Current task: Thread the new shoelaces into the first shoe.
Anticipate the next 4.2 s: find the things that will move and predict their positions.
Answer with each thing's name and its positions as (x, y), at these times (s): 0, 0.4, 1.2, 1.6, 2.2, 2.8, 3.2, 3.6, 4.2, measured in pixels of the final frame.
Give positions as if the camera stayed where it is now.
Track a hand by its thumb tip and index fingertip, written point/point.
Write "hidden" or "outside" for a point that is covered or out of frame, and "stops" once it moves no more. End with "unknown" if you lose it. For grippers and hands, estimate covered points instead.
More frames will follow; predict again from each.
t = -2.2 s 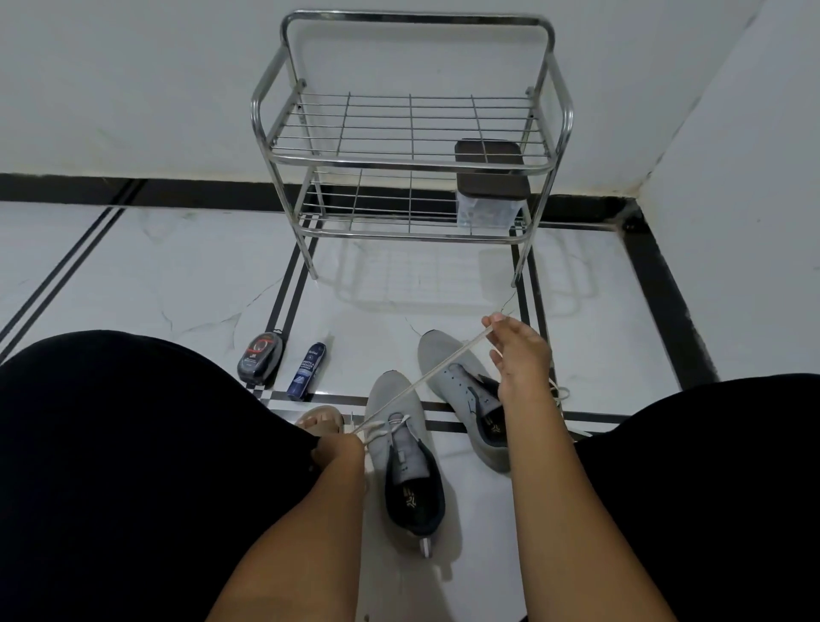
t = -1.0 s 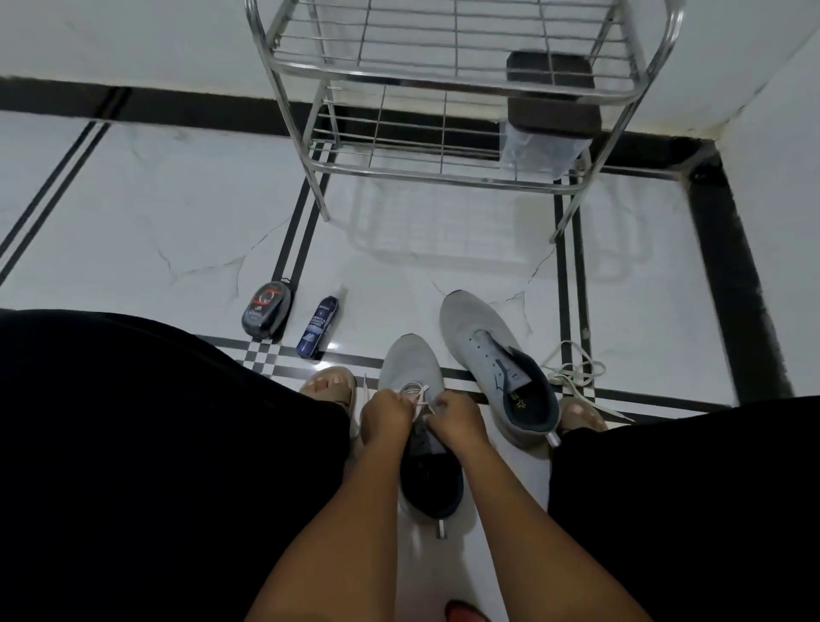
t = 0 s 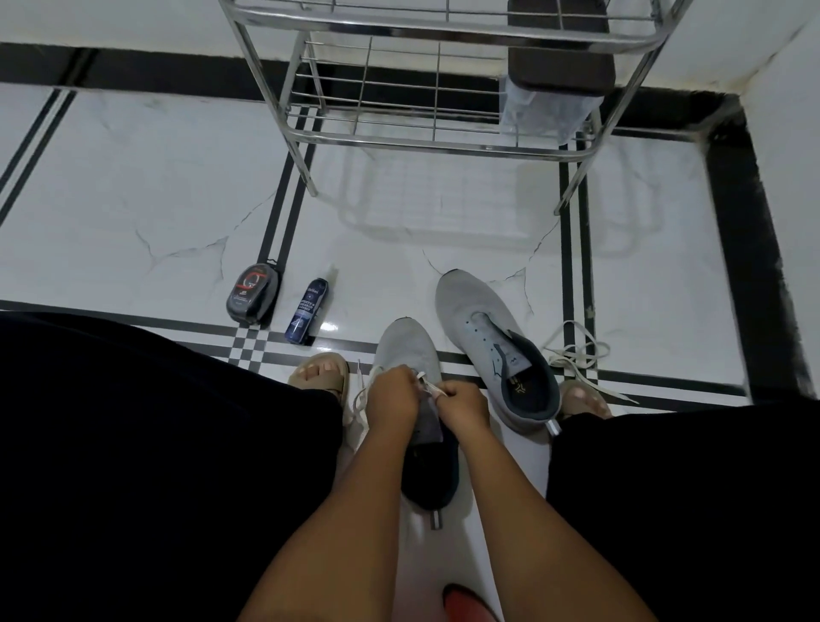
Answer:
white shoelace: (418, 381) (418, 381) (423, 380) (424, 376) (422, 381) (430, 378) (433, 380) (436, 382) (423, 382)
left hand: (411, 385)/(414, 384) (411, 379)/(402, 385) (420, 383)/(418, 378) (409, 392)/(374, 385) (397, 409)/(373, 402) (397, 384)/(406, 380) (399, 385)/(401, 385) (416, 411)/(411, 403) (409, 392)/(411, 390)
right hand: (435, 394)/(426, 394) (433, 390)/(427, 389) (437, 382)/(431, 385) (508, 352)/(496, 348) (469, 374)/(463, 380) (451, 384)/(447, 383) (459, 383)/(462, 384) (476, 333)/(472, 320) (435, 382)/(432, 365)

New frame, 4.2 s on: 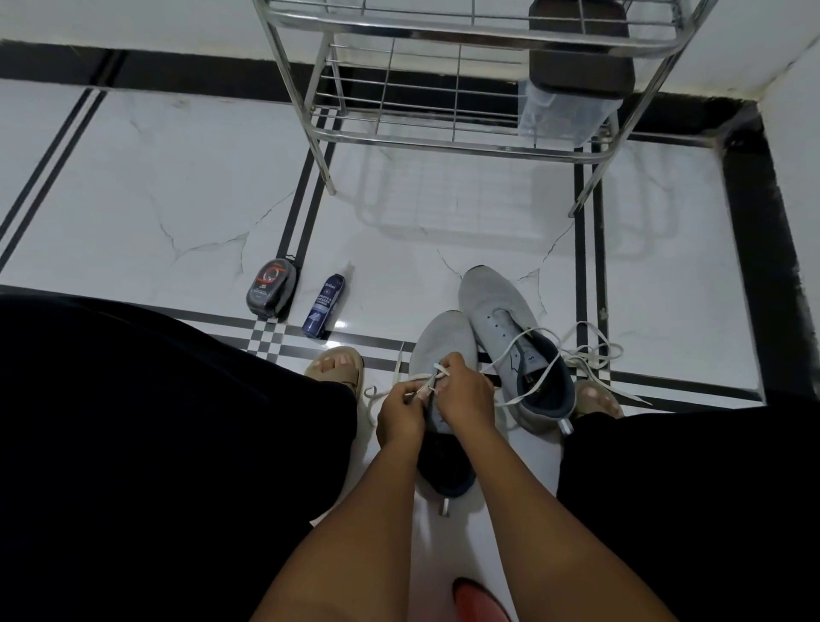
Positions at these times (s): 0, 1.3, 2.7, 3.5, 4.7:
white shoelace: (437, 377) (448, 371) (442, 383) (436, 397) (456, 382)
left hand: (423, 387)/(426, 385) (421, 388)/(420, 395) (424, 371)/(409, 378) (428, 320)/(423, 331) (459, 371)/(469, 366)
right hand: (450, 377)/(446, 361) (464, 396)/(464, 397) (465, 401)/(467, 399) (454, 363)/(448, 368) (480, 370)/(471, 360)

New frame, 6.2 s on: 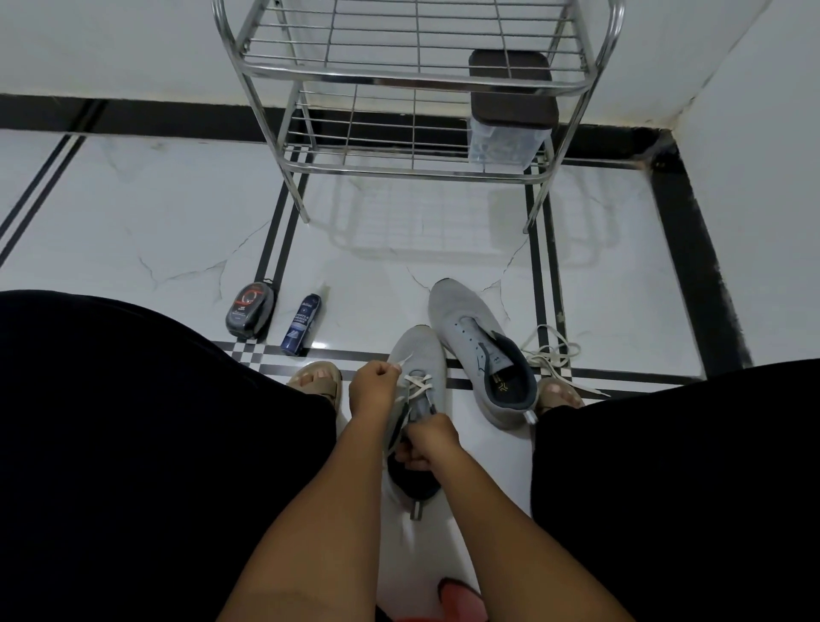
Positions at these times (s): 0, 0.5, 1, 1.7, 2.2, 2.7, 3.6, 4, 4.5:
left hand: (395, 367)/(397, 374) (407, 368)/(408, 376) (416, 399)/(415, 400) (426, 397)/(423, 394) (402, 411)/(367, 398) (387, 420)/(380, 425) (392, 398)/(396, 398) (382, 392)/(376, 392) (387, 409)/(387, 410)
right hand: (409, 432)/(404, 438) (423, 404)/(430, 412) (444, 410)/(439, 411) (434, 397)/(428, 395) (434, 403)/(433, 409) (571, 294)/(562, 292) (440, 399)/(436, 402) (451, 398)/(457, 394) (412, 385)/(404, 387)

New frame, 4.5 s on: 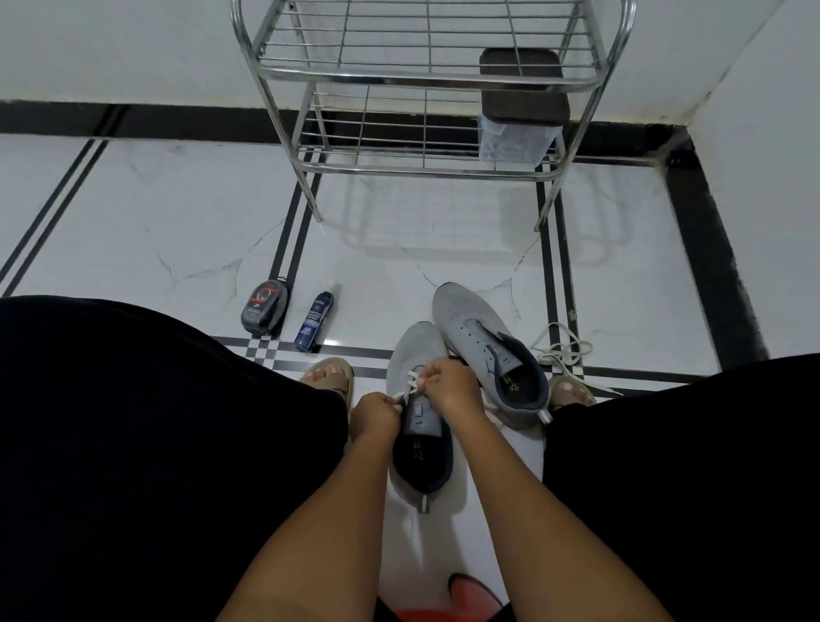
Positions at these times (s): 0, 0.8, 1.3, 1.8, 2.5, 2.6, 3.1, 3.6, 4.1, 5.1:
white shoelace: (414, 383) (417, 380) (421, 389) (409, 383) (421, 380) (421, 379) (421, 373) (423, 377) (431, 370) (432, 368)
left hand: (398, 405)/(398, 406) (393, 403)/(398, 403) (405, 395)/(395, 406) (370, 324)/(377, 345) (384, 388)/(379, 376) (397, 382)/(398, 368) (416, 351)/(420, 347) (375, 360)/(386, 344) (422, 368)/(435, 350) (432, 360)/(431, 369)
right hand: (423, 381)/(415, 383) (416, 400)/(414, 402) (445, 409)/(451, 386) (442, 411)/(448, 408) (456, 404)/(454, 406) (454, 404)/(452, 407) (431, 380)/(429, 378) (452, 373)/(459, 376) (452, 355)/(433, 351) (474, 351)/(463, 343)

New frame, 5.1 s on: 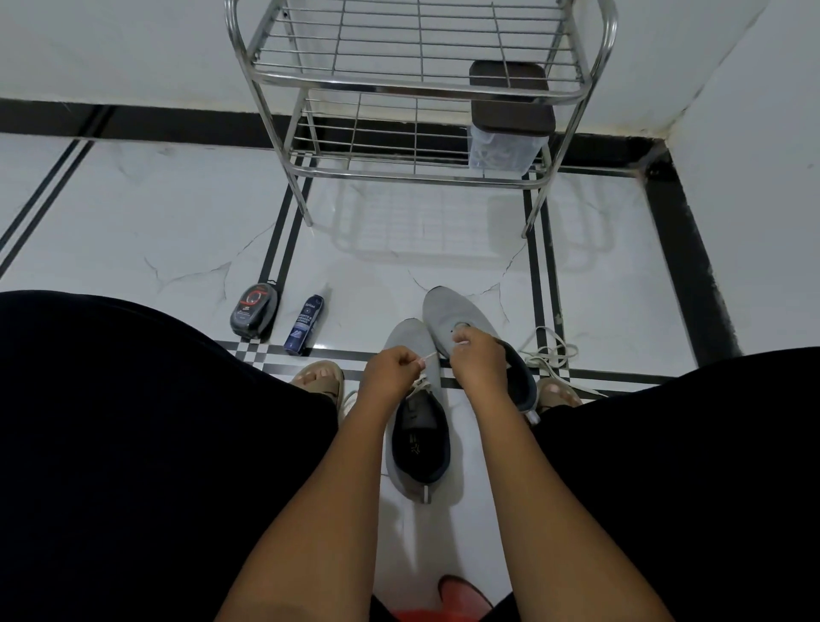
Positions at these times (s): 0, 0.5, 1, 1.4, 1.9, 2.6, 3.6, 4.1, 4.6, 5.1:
white shoelace: (423, 369) (417, 377) (418, 378) (419, 379) (416, 381) (411, 385) stops
left hand: (423, 362)/(422, 370) (423, 388)/(420, 391) (426, 394)/(426, 392) (425, 391)/(426, 392) (409, 402)/(372, 386) (383, 398)/(385, 385) (382, 398)/(387, 403) (381, 403)/(383, 406) (391, 423)/(395, 422) (395, 417)/(399, 418)
right hand: (465, 352)/(454, 345) (441, 408)/(430, 405) (440, 407)/(431, 403) (438, 407)/(430, 406) (451, 394)/(448, 395) (446, 404)/(433, 399) (462, 410)/(466, 402) (441, 400)/(446, 405) (422, 371)/(415, 364) (425, 406)/(416, 413)

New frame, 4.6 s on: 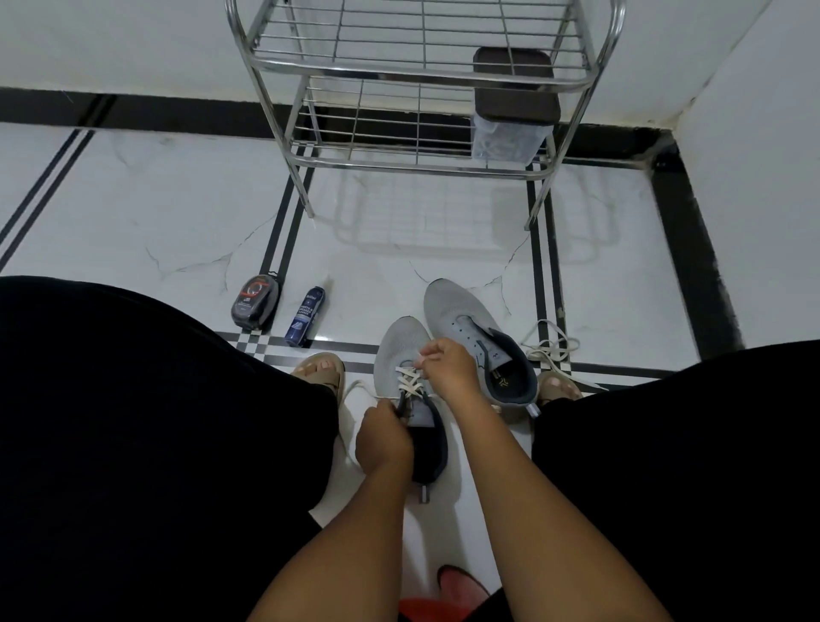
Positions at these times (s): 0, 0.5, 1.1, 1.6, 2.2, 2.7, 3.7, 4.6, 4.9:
grey sneaker: (415, 403) (413, 400) (413, 397) (418, 396) (406, 383) (406, 383) (402, 386) (405, 394) (405, 394)
white shoelace: (410, 380) (411, 380) (413, 373) (418, 384) (403, 370) (405, 371) (398, 371) (427, 356) (422, 347)
left hand: (391, 415)/(395, 414) (395, 409)/(399, 410) (392, 404)/(402, 410) (388, 401)/(393, 406) (352, 339)/(357, 346) (393, 379)/(389, 398) (376, 397)/(376, 405) (426, 348)/(434, 361) (404, 357)/(412, 372)
right hand: (421, 363)/(415, 356) (425, 399)/(416, 405) (417, 397)/(409, 403) (451, 428)/(464, 416) (433, 403)/(433, 403) (443, 397)/(437, 401) (432, 387)/(429, 388) (432, 331)/(432, 333) (459, 319)/(458, 319)

